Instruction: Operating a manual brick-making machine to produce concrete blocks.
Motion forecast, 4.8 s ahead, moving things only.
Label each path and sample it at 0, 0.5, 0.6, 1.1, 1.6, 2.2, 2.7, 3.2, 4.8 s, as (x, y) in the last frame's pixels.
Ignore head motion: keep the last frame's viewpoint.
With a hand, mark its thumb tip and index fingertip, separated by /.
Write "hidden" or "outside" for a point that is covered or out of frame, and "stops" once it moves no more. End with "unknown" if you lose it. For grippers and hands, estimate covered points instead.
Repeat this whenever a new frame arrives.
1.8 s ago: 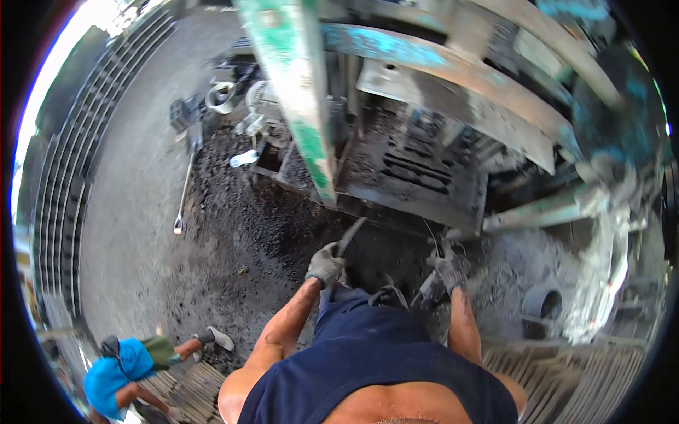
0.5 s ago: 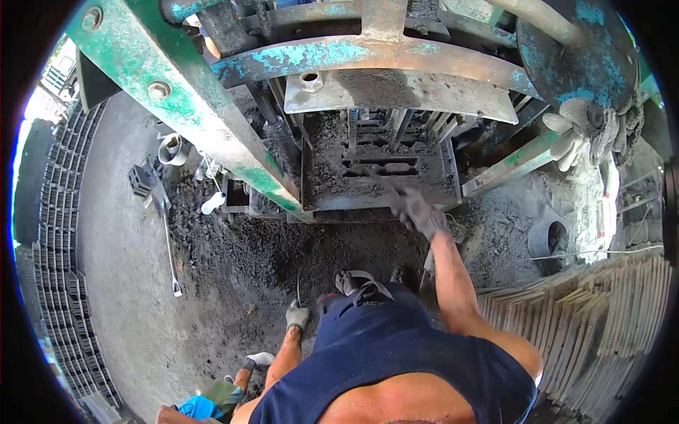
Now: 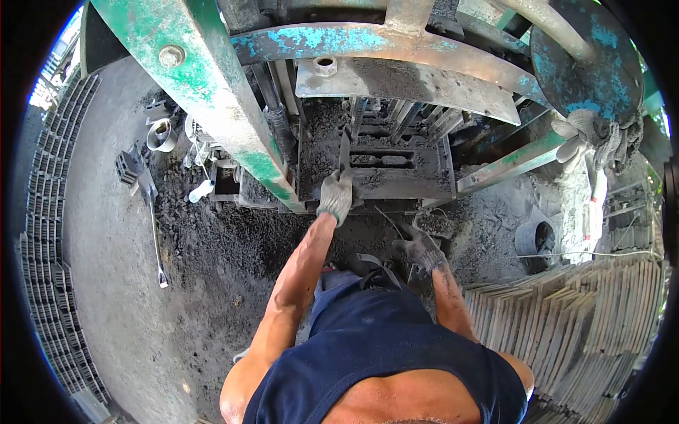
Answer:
narrow metal scraper blade: (344, 155) (335, 141) (342, 125) (348, 128) (353, 132) (342, 223) (361, 145) (372, 169) (323, 232)
pointed steel trowel: (392, 225) (379, 233) (386, 232) (400, 242) (404, 228) (407, 166) (417, 126) (417, 198) (428, 158)
left hand: (350, 168)/(355, 177) (341, 153)/(338, 157) (346, 136)/(344, 145) (336, 120)/(338, 126) (351, 151)/(346, 152) (346, 249)/(345, 246) (365, 169)/(364, 173) (367, 192)/(364, 196) (328, 256)/(327, 256)
right hand: (396, 244)/(402, 224) (387, 251)/(391, 228) (393, 254)/(397, 230) (406, 260)/(411, 241) (408, 251)/(417, 230) (406, 182)/(409, 170) (411, 132)/(404, 133) (422, 212)/(416, 214) (430, 179)/(430, 170)

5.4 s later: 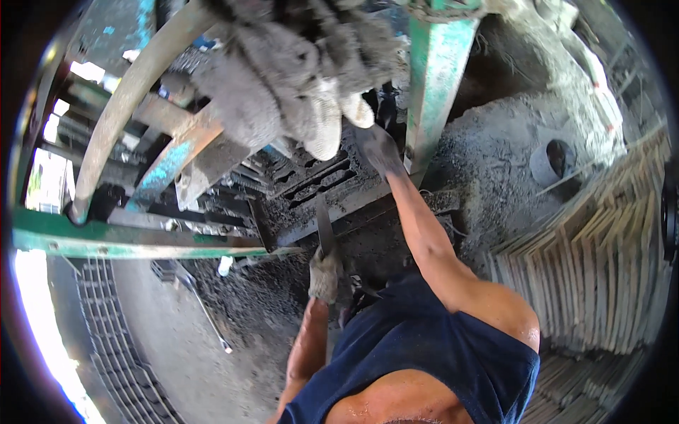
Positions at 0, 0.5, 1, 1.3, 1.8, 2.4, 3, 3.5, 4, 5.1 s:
narrow metal scraper blade: (324, 225) (339, 207) (354, 190) (345, 255) (336, 262) (327, 232) (308, 182) (350, 210) (344, 214) (319, 309)
pointed steel trowel: (421, 195) (458, 231) (442, 226) (391, 210) (343, 147) (400, 210) (408, 223) (393, 185) (409, 193) (421, 194)
left hand: (345, 245)/(347, 244) (310, 129)/(314, 128) (347, 215)/(348, 209) (357, 275)/(357, 272) (349, 282)/(351, 280) (343, 254)/(344, 253) (316, 197)/(319, 199) (357, 232)/(359, 230) (348, 240)/(350, 244) (328, 315)/(330, 319)
right hand: (378, 131)/(377, 125) (446, 243)/(441, 229) (451, 236)/(446, 225) (405, 219)/(402, 205) (356, 162)/(345, 150) (411, 217)/(408, 205) (424, 232)/(420, 215) (410, 202)/(402, 185) (416, 206)/(415, 188) (426, 203)/(426, 196)

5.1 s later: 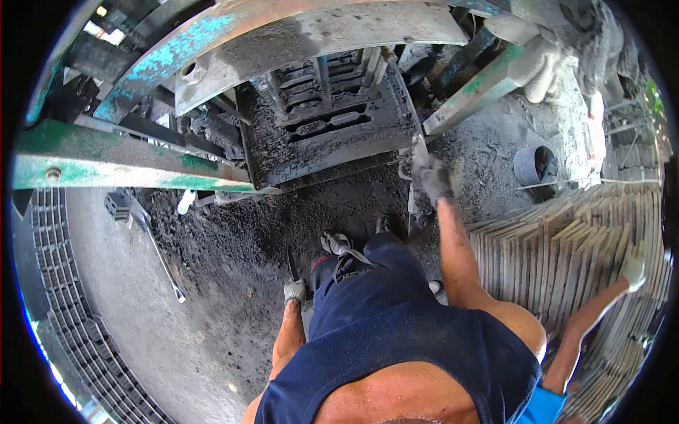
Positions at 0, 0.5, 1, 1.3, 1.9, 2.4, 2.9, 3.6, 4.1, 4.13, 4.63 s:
narrow metal scraper blade: (292, 266) (314, 205) (306, 191) (287, 198) (282, 155) (302, 143) (310, 154) (294, 160) (297, 150) (299, 149) (327, 154)
pointed steel trowel: (419, 155) (361, 177) (397, 163) (400, 180) (399, 185) (407, 189) (414, 188) (413, 192) (413, 199) stops
left hand: (301, 273)/(303, 277) (314, 233)/(310, 220) (321, 207)/(322, 208) (303, 208)/(301, 210) (292, 172)/(285, 173) (315, 161)/(310, 163) (324, 160)/(328, 163) (311, 160)/(315, 165) (314, 155)/(317, 161) (319, 155)/(321, 161) (345, 174)/(340, 169)
right hand: (424, 165)/(423, 158) (369, 186)/(367, 180) (409, 174)/(405, 168) (414, 190)/(409, 182) (415, 200)/(411, 189) (424, 205)/(419, 195) (431, 202)/(427, 193) (430, 208)/(429, 197) (429, 214)/(426, 200) stops

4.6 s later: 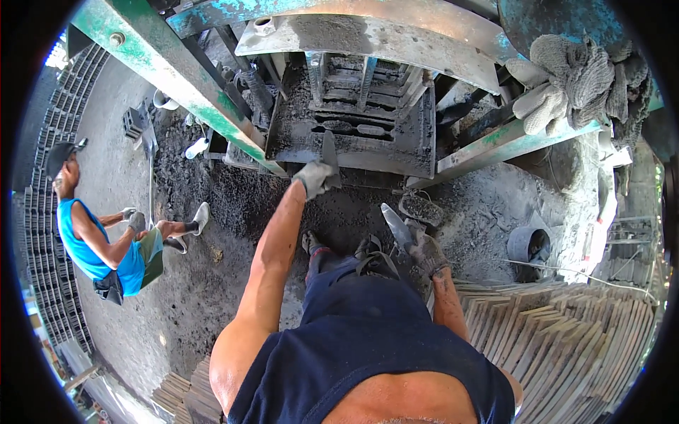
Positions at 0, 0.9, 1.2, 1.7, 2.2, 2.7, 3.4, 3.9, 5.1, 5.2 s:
narrow metal scraper blade: (330, 155) (334, 164) (336, 167) (265, 258) (255, 262) (252, 250) (248, 253) (247, 257) (247, 266) (248, 263)
pointed steel trowel: (398, 227) (387, 226) (389, 208) (383, 167) (382, 158) (353, 156) (342, 156) (318, 167) (286, 153) (287, 157)
left hand: (340, 178)/(337, 173) (317, 192)/(318, 187) (338, 201)/(335, 199) (279, 272)/(279, 276) (272, 274)/(273, 279) (266, 264)/(264, 267) (261, 267)/(261, 271) (262, 269)/(261, 272) (258, 283)/(258, 286) (260, 281)/(259, 285)
right hand: (408, 244)/(410, 232) (398, 241)/(400, 230) (397, 224)/(396, 212) (396, 168)/(393, 162) (394, 152)/(386, 146) (365, 155)/(358, 152) (355, 155)/(346, 152) (327, 168)/(322, 160) (290, 151)/(294, 141) (290, 155)/(295, 148)

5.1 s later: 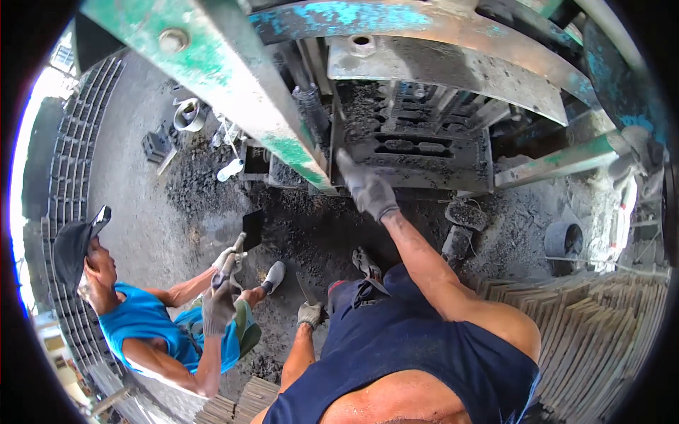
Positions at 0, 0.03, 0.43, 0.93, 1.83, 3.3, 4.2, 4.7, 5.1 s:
narrow metal scraper blade: (304, 288) (305, 285) (306, 261) (313, 253) hidden (304, 281) (329, 272) (391, 226) (368, 207)
pointed steel trowel: (350, 173) (352, 177) (451, 170) (455, 181) hidden hidden (406, 190) (417, 206) (438, 222)
left hand: (318, 304)/(316, 307) (320, 302)/(318, 306) (318, 277)/(316, 280) (329, 273)/(324, 274) (323, 313)/(317, 315) (319, 294)/(316, 298) (347, 280)/(339, 282) (391, 259)/(386, 251) (379, 234)/(373, 231)
right hand: (356, 171)/(357, 159) (357, 176)/(359, 167) (447, 183)/(449, 174) (454, 186)/(456, 179) (447, 132)/(444, 125) (436, 168)/(436, 168) (415, 188)/(413, 175) (421, 215)/(417, 206) (447, 237)/(446, 225)

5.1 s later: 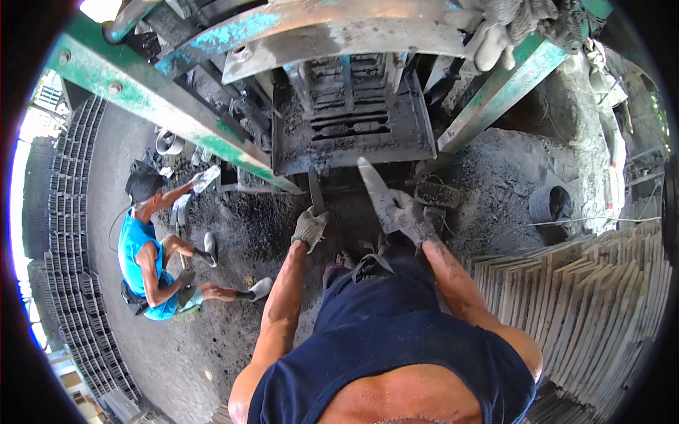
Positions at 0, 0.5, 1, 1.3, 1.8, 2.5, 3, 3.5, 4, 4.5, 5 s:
narrow metal scraper blade: (315, 191) (297, 273) (308, 242) (357, 203) (400, 180) (348, 188) (291, 247) stops
pointed steel trowel: (378, 193) (432, 263) (411, 227) (392, 201) (394, 189) (431, 172) (536, 89) (533, 92) stops
left hand: (328, 214)/(325, 213) (308, 288)/(307, 290) (325, 261)/(322, 260) (369, 228)/(368, 222) (413, 205)/(411, 201) (365, 210)/(365, 205) (307, 262)/(304, 261) stops
right hand: (389, 206)/(388, 195) (427, 269)/(429, 265) (418, 232)/(419, 227) (404, 211)/(401, 202) (418, 207)/(412, 191) (431, 166)/(432, 156) (503, 60)/(551, 77) (497, 64)/(547, 80) stops

